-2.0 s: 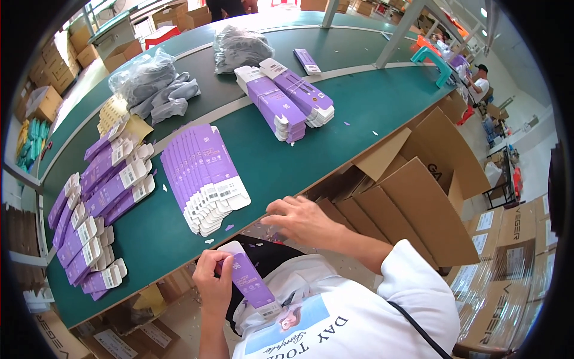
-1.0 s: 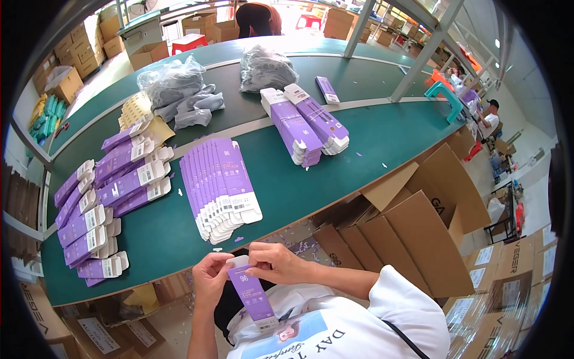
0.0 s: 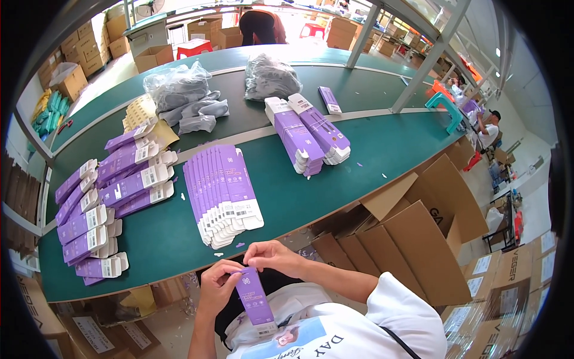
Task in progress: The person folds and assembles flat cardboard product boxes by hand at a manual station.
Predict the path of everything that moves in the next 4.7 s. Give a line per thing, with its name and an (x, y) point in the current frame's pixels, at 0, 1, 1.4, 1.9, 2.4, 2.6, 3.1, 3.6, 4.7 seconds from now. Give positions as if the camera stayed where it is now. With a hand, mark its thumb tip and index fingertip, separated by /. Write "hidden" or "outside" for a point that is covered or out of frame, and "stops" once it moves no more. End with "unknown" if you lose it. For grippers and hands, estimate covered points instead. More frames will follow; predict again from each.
purple cardboard product box: (255, 300) (257, 299) (257, 300) (258, 295) (260, 297) (260, 297) (247, 289) (159, 232) (155, 211)
purple cardboard product box: (240, 186) (240, 186) (240, 186) (240, 186) (240, 186) (240, 186) (240, 186) (240, 186) (241, 172)
left hand: (241, 277)/(244, 272) (243, 272)/(249, 272) (240, 269)/(251, 273) (242, 265)/(251, 258) (244, 265)/(252, 255) (247, 267)/(256, 262) (225, 257)/(230, 256) (139, 258)/(138, 251) (149, 220)/(144, 207)
right hand: (250, 263)/(248, 266) (265, 276)/(256, 273) (267, 282)/(255, 275) (268, 267)/(261, 266) (270, 268)/(266, 265) (269, 274)/(267, 269) (264, 302)/(252, 281) (198, 228)/(185, 219) (271, 212)/(257, 196)

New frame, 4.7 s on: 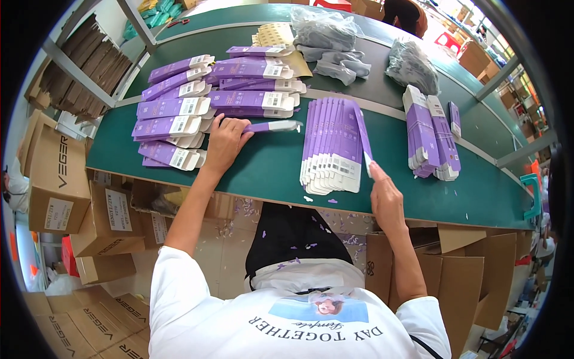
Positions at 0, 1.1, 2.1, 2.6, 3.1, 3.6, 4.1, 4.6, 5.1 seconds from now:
purple cardboard product box: (363, 136) (322, 206) (319, 242) (324, 248) (327, 251) (329, 255) (334, 257) (328, 254) (328, 255)
left hand: (249, 133)/(250, 119) (336, 210)/(341, 203) (310, 231)/(312, 216) (321, 237)/(324, 216) (328, 231)/(334, 209) (331, 240)/(336, 232) (334, 245)/(336, 241) (332, 222)/(336, 217) (325, 228)/(332, 219)
right hand: (372, 187)/(371, 166) (339, 215)/(344, 194) (321, 237)/(323, 229) (330, 235)/(334, 223) (338, 235)/(339, 214) (345, 244)/(346, 235) (348, 247)/(347, 239) (348, 239)/(351, 237) (341, 235)/(343, 234)

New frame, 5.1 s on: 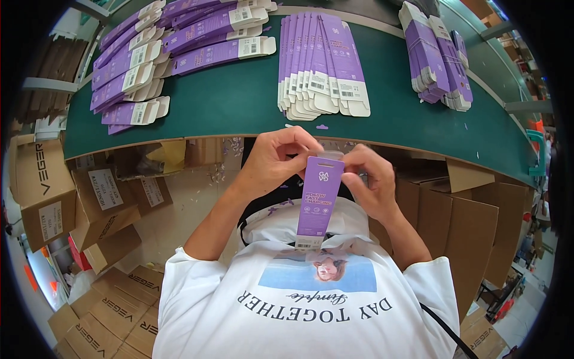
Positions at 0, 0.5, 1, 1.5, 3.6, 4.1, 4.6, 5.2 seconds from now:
purple cardboard product box: (318, 199) (321, 199) (316, 200) (284, 147) (220, 41) stops
purple cardboard product box: (346, 65) (346, 65) (346, 65) (346, 65) (322, 140) (313, 154) (300, 175) (303, 187)
left hand: (314, 161)/(321, 150) (318, 164)/(324, 164) (312, 157)/(318, 158) (241, 111)/(240, 107) (331, 154)/(333, 140) (306, 193)/(314, 182) (287, 160)/(284, 136) (295, 164)/(295, 156)
right hand: (336, 169)/(338, 168) (339, 160)/(330, 159) (334, 175)/(329, 165) (320, 176)/(309, 149) (320, 136)/(315, 125) (316, 140)/(317, 143) (298, 163)/(302, 158) (316, 163)/(318, 162)

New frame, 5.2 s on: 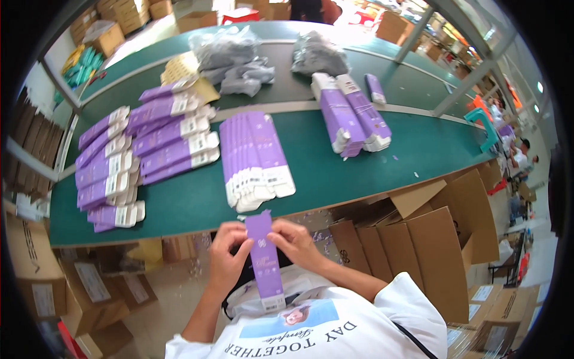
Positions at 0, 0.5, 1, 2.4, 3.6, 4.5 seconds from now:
left hand: (252, 244)/(251, 237) (259, 241)/(251, 215) (261, 242)/(254, 216) (267, 242)/(266, 239) (256, 245)/(257, 241) (254, 239)/(258, 238)
right hand: (270, 238)/(271, 238) (270, 233)/(269, 221) (277, 244)/(267, 218) (282, 241)/(278, 238) (274, 237)/(267, 232) (274, 251)/(267, 242)

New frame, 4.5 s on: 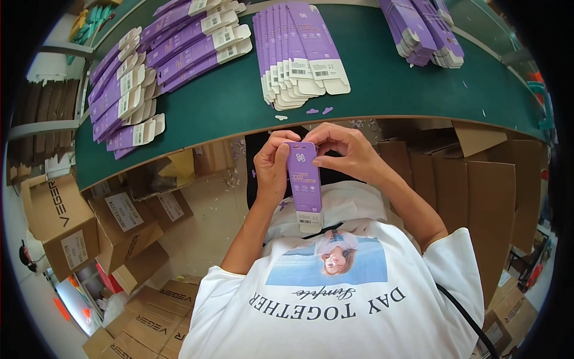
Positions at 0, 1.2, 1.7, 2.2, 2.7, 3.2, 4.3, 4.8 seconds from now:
purple cardboard product box: (319, 48) (319, 48) (336, 49) (320, 123) (320, 149) (311, 168) (307, 168) (302, 176)
left hand: (294, 148)/(298, 148) (241, 123)/(246, 114) (317, 105)/(324, 99) (338, 132)/(342, 126) (323, 176)/(330, 168) (297, 154)/(293, 134) (299, 147)/(288, 108) (298, 156)/(291, 122)
right hand: (317, 165)/(309, 153) (294, 41)/(284, 19) (362, 116)/(357, 90) (341, 129)/(339, 104) (319, 136)/(315, 125) (313, 153)/(312, 145) (314, 138)/(318, 138) (309, 143)/(308, 133)

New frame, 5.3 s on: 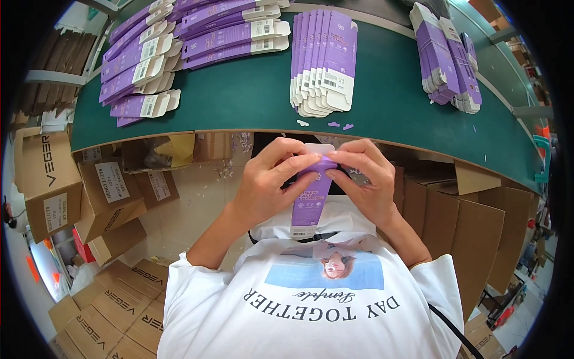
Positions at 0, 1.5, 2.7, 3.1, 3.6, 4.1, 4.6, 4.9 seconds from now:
purple cardboard product box: (311, 193) (312, 194) (310, 194) (316, 196) (315, 199) (315, 194) (299, 140) (305, 131)
left hand: (310, 174)/(319, 157) (304, 156)/(301, 138) (314, 161)/(315, 153) (318, 162)/(320, 160) (317, 159)/(319, 157) (313, 159)/(316, 159) (257, 103)/(262, 103) (249, 94)/(250, 102)
right hand: (329, 174)/(329, 162) (327, 178)/(337, 177) (337, 165)/(332, 163) (343, 163)/(339, 162) (338, 174)/(334, 168) (332, 173)/(332, 168) (312, 171)/(313, 147) (330, 159)/(329, 135)

